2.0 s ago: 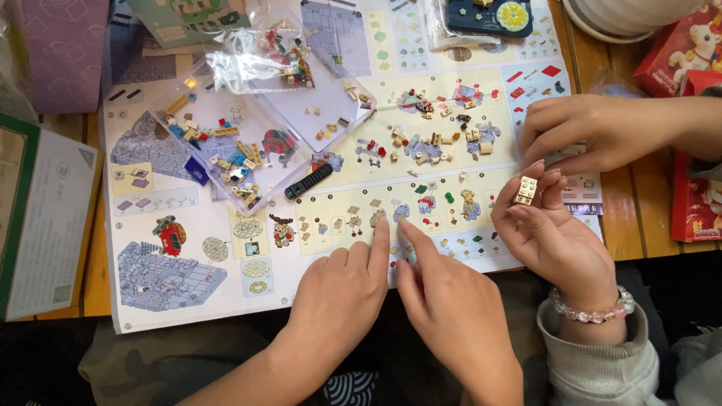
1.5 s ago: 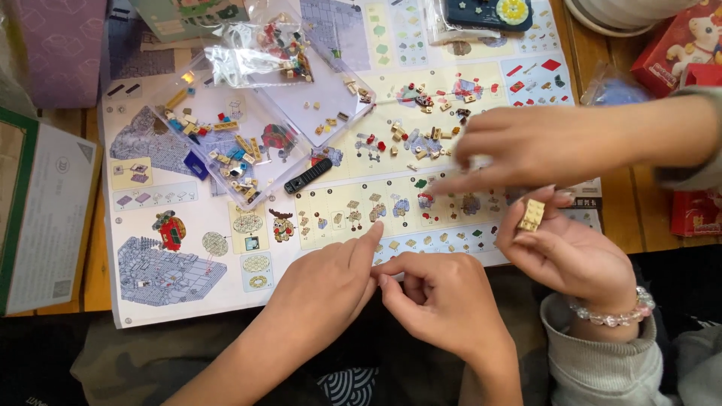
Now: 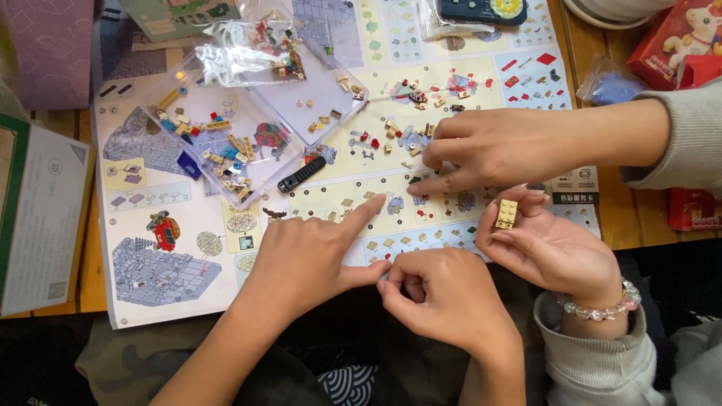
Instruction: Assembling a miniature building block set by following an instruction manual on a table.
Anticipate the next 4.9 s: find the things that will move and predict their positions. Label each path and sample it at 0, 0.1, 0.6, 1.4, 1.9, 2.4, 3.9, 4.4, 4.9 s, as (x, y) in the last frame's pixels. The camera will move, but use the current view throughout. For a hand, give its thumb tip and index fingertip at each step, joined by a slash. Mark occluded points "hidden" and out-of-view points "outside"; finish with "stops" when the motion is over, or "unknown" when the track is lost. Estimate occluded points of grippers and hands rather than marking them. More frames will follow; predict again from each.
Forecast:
tiny white block piece: hidden hidden hidden hidden hidden (407, 165) (517, 196) (538, 176) (533, 176)
left hand: (386, 266)/(377, 195) (387, 267)/(378, 195) (389, 260)/(377, 201) (389, 252)/(377, 204) (387, 249)/(379, 202) (384, 251)/(377, 203) (388, 246)/(379, 198) stops
right hand: (391, 283)/(413, 302) (392, 283)/(412, 303) (394, 287)/(405, 302) (406, 215)/(419, 172) (401, 165)/(405, 166) (400, 166)/(407, 162) (521, 197)/(535, 194) (544, 178)/(543, 180) (542, 183)/(539, 188)

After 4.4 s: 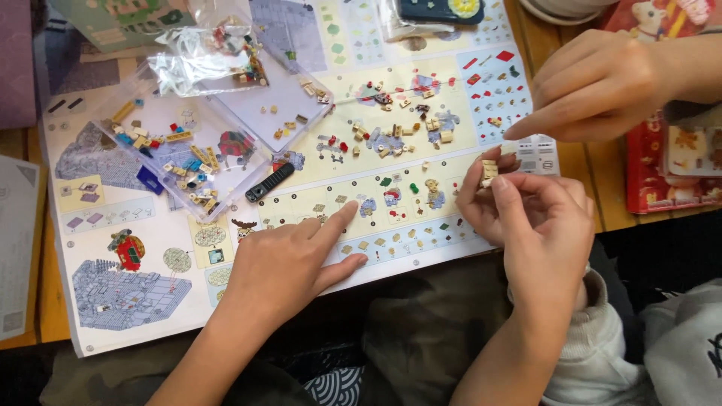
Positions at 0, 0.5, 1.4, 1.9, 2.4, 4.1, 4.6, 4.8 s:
left hand: (360, 256)/(349, 209) (360, 257)/(349, 208) (474, 214)/(456, 173) (485, 183)/(480, 167) (444, 192)/(456, 164) (340, 241)/(357, 220) (344, 238)/(360, 220) (346, 236)/(361, 220)
right hand: (504, 180)/(504, 182) (503, 185)/(501, 189) (497, 185)/(512, 191) (497, 183)/(511, 173) (575, 204)/(578, 201) (465, 194)/(462, 179) (479, 186)/(477, 167) (413, 198)/(430, 153)

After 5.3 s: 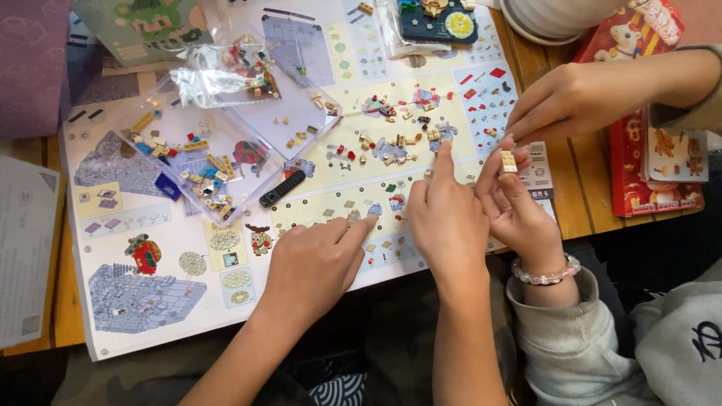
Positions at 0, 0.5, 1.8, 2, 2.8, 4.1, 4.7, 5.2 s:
flat tan square tile: (443, 144) (458, 151) (457, 148) (457, 148) hidden hidden hidden hidden
right hand: (608, 171)/(603, 158) (646, 161)/(624, 154) (511, 154)/(480, 148) (503, 164)/(473, 159) (449, 176)/(422, 180) (440, 187)/(426, 178) (396, 248)/(380, 221) (366, 272)/(360, 233)

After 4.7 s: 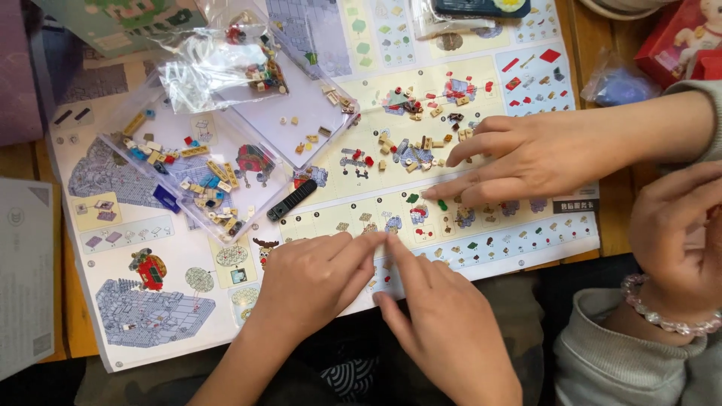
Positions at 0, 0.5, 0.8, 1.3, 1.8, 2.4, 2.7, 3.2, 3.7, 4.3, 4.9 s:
left hand: (368, 252)/(380, 238) (378, 262)/(375, 249) (385, 267)/(371, 261) (384, 262)/(384, 224) (382, 261)/(384, 232) (376, 249)/(372, 229) (383, 251)/(380, 224) (391, 278)/(381, 233) (391, 280)/(376, 246) (390, 282)/(382, 250) (390, 281)/(378, 253)
right hand: (417, 268)/(401, 238) (384, 301)/(378, 258) (404, 304)/(408, 264) (408, 289)/(406, 245) (415, 269)/(405, 246) (390, 269)/(381, 267) (415, 279)/(402, 264) (419, 272)/(409, 243) (424, 273)/(422, 273) (440, 266)/(427, 249) (440, 266)/(429, 246)

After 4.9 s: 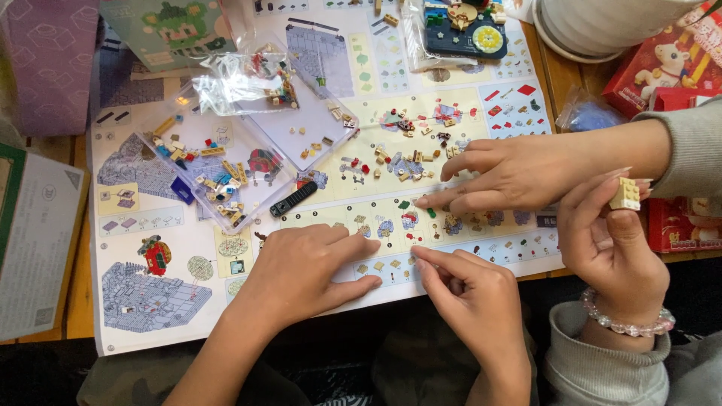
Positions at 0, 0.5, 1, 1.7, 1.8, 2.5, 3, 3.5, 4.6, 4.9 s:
tan brick assembly: (626, 194) (626, 194) (626, 194) (626, 194) (626, 194) (644, 179) (620, 213) (458, 232) (385, 219) (390, 230)
left hand: (376, 279)/(366, 253) (373, 280)/(366, 249) (367, 277)/(363, 249) (366, 277)/(363, 248) (367, 278)/(364, 248) (370, 276)/(365, 246) (368, 272)/(361, 243) (451, 249)/(462, 210) (387, 234)/(385, 203) (393, 245)/(388, 210)
right hand: (424, 266)/(414, 248) (416, 263)/(405, 248) (435, 248)/(431, 232) (453, 250)/(452, 235) (459, 252)/(456, 237) (617, 175)/(608, 201) (593, 199)/(648, 215) (468, 221)/(471, 222) (450, 191)/(450, 178) (420, 181)/(425, 172)

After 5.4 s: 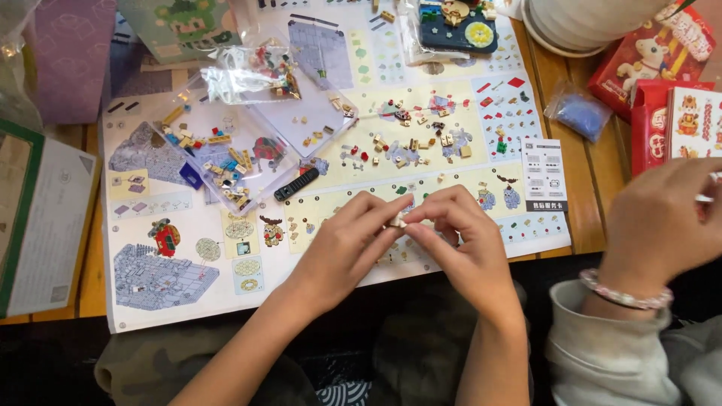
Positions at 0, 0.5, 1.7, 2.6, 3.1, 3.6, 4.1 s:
tan brick assembly: (397, 221) (406, 228) (398, 204) (409, 233) (411, 258) (412, 245) (391, 206)
left hand: (394, 229)/(410, 196) (405, 239)/(406, 214) (397, 215)/(398, 179) (410, 251)/(398, 184) (411, 267)/(407, 201) (411, 259)/(405, 198) (393, 215)/(395, 189)
right hand: (408, 226)/(404, 219) (416, 221)/(412, 219) (414, 198)/(409, 201) (421, 220)/(423, 214) (416, 241)/(410, 240) (420, 228)/(427, 205) (440, 179)/(445, 167)

